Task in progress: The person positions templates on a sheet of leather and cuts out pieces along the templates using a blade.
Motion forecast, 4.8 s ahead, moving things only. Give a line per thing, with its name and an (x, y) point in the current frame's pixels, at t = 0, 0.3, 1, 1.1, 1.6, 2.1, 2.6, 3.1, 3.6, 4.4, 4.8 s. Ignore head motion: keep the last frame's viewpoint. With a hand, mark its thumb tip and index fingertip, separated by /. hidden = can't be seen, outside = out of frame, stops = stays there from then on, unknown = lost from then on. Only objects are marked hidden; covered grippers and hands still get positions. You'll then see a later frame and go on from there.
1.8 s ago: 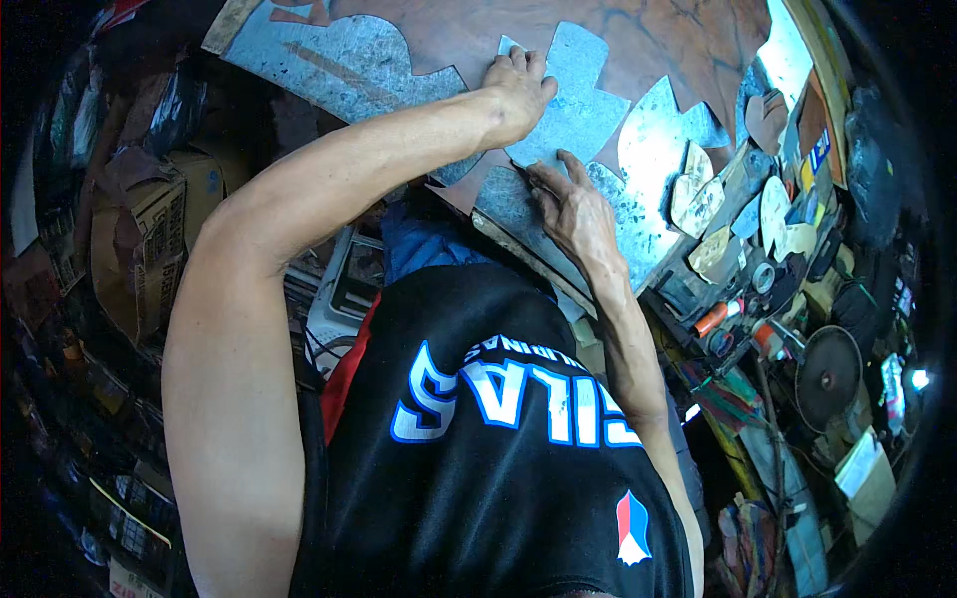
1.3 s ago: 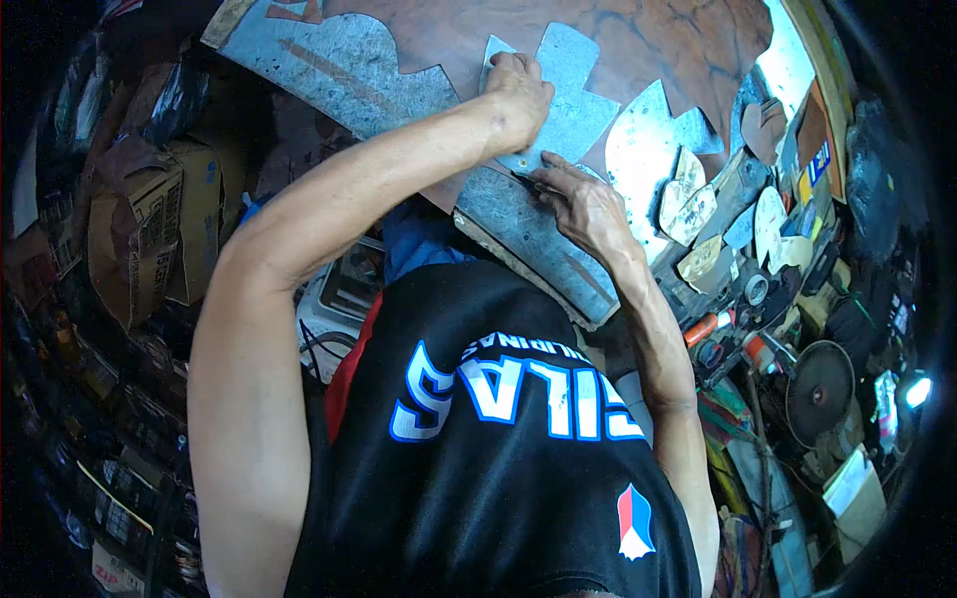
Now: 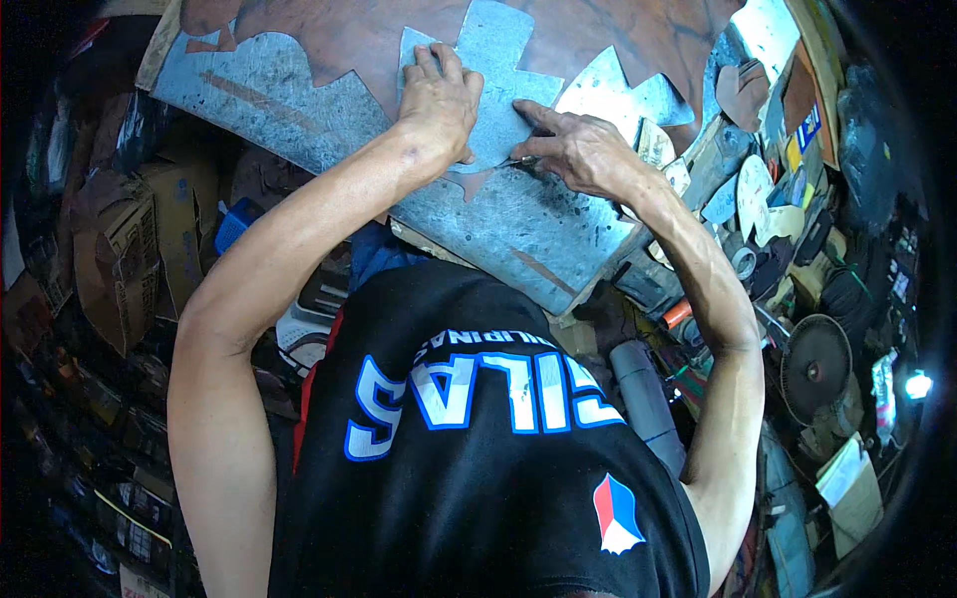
small cutting blade: (519, 161) (528, 152) (517, 204) (504, 212) (386, 191) (279, 238) (482, 75) (425, 37) (421, 36) (472, 58) (475, 45)
brown leather scrap: (362, 207) (362, 207) (362, 207) (362, 207) (345, 216) hidden hidden hidden hidden hidden hidden
right hand: (546, 162)/(521, 147) (552, 155)/(526, 144) (510, 223)/(493, 183) (496, 228)/(482, 187) (389, 221)/(403, 186) (283, 262)/(284, 219) (493, 94)/(489, 65) (452, 49)/(439, 30) (451, 45)/(437, 28) (505, 63)/(488, 52) (502, 29)/(479, 31)

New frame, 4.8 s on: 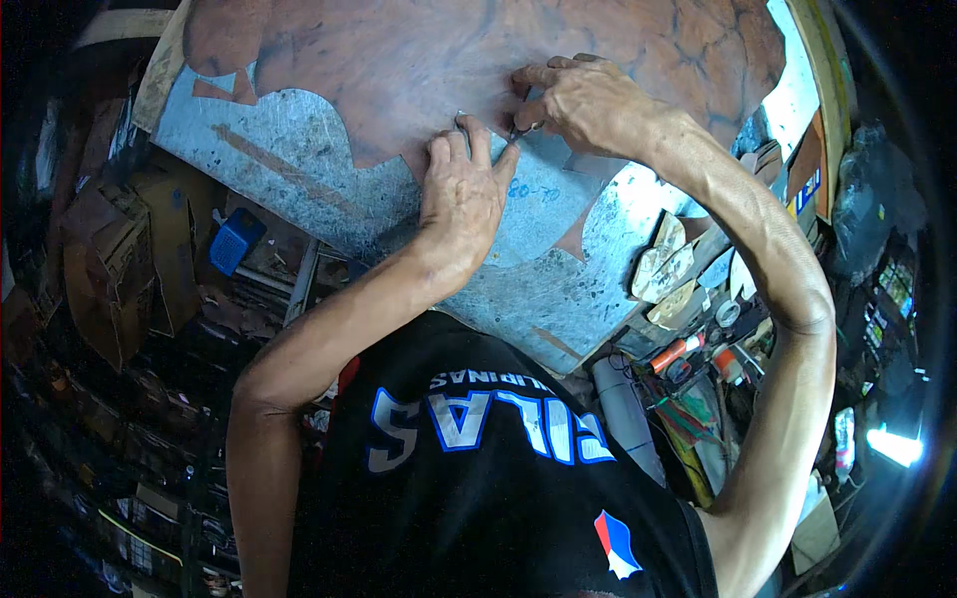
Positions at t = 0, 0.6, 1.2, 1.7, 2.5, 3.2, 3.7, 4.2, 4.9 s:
small cutting blade: (523, 130) (530, 99) (548, 80) (561, 75) (557, 94) (587, 120) (590, 128) (584, 134) (563, 173)
right hand: (554, 118)/(528, 113) (555, 93)/(534, 86) (566, 78)/(549, 65) (591, 69)/(559, 65) (571, 104)/(557, 82) (599, 128)/(587, 108) (603, 137)/(597, 119) (592, 147)/(593, 130) (561, 185)/(564, 177)

